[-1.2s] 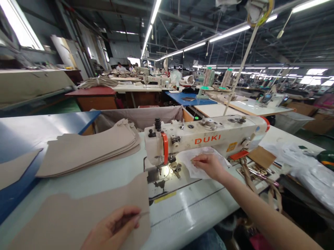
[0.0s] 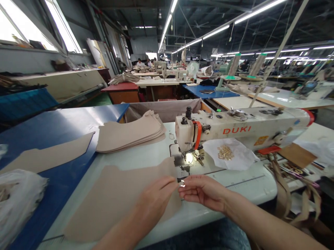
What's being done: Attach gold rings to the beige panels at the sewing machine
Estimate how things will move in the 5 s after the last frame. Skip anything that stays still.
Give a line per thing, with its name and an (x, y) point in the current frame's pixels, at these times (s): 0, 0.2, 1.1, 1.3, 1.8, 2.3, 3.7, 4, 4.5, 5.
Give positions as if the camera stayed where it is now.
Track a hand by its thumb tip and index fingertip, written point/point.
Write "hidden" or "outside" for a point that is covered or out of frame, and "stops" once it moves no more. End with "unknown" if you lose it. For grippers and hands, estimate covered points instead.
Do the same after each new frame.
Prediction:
small beige fabric strip: (176, 185) (176, 185) (179, 190) (179, 192) (178, 196) (178, 200) (170, 208) (173, 212) (173, 208) (176, 201)
small gold ring: (182, 184) (181, 184) (181, 191) (180, 193) hidden hidden (176, 202) (175, 206) (176, 206) (179, 201)
left hand: (171, 187)/(179, 188) (171, 189)/(178, 189) (178, 200)/(181, 200) (178, 204)/(182, 203) (176, 199)/(182, 207) (178, 201)/(179, 201) (176, 206)/(174, 204) (175, 211)/(171, 212) (169, 213)/(169, 215) (177, 205)/(171, 202)
right hand: (183, 183)/(183, 184) (181, 183)/(182, 183) (184, 195)/(180, 191) (182, 198)/(177, 195) (180, 205)/(180, 204) (177, 196)/(183, 195) (175, 206)/(179, 205) (176, 207)/(180, 207) (181, 214)/(178, 214) (181, 201)/(181, 206)

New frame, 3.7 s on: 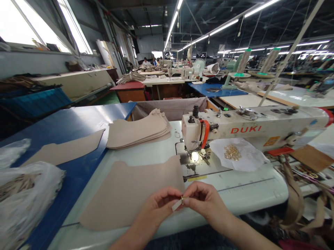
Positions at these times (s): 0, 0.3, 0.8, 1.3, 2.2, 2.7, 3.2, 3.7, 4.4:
small beige fabric strip: (177, 205) (179, 208) (180, 205) (183, 199) (187, 193) (185, 171) (184, 167) (188, 174) (185, 174)
small gold ring: (182, 199) (181, 203) (182, 203) (185, 199) (191, 194) (188, 172) (190, 174) (191, 176) hidden
left hand: (182, 203)/(180, 201) (181, 208)/(177, 208) (176, 209)/(176, 211) (183, 202)/(177, 199) (180, 184)/(180, 182) (180, 178)/(180, 165) (183, 169)/(185, 172) stops
right hand: (182, 203)/(186, 202) (183, 204)/(186, 204) (188, 211)/(185, 211) (187, 198)/(187, 203) (191, 195)/(194, 196) (187, 173)/(190, 174) (185, 170)/(188, 172) (194, 181)/(193, 184) (187, 188)/(186, 187)

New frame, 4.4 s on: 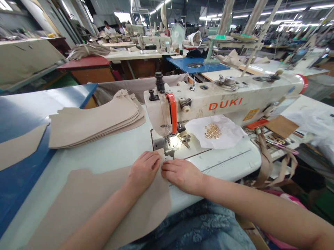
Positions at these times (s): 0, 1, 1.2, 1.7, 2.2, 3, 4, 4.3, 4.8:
beige fabric panel: (102, 205) (102, 205) (102, 205) (102, 205) (102, 205) (102, 205) (123, 174) (122, 175) (121, 180)
left hand: (160, 158)/(162, 161) (162, 158)/(164, 161) (162, 159)/(164, 161) (159, 158)/(163, 161) (159, 158)/(163, 161) (160, 159)/(164, 161) (166, 142)/(169, 145) (166, 142)/(168, 145) (165, 145)/(169, 144)
right hand: (164, 179)/(164, 177) (164, 170)/(163, 168) (164, 169)/(162, 166) (164, 170)/(163, 168) (166, 168)/(165, 167) (164, 169)/(164, 169) (171, 150)/(172, 153) (171, 151)/(171, 153) (171, 156)/(172, 157)

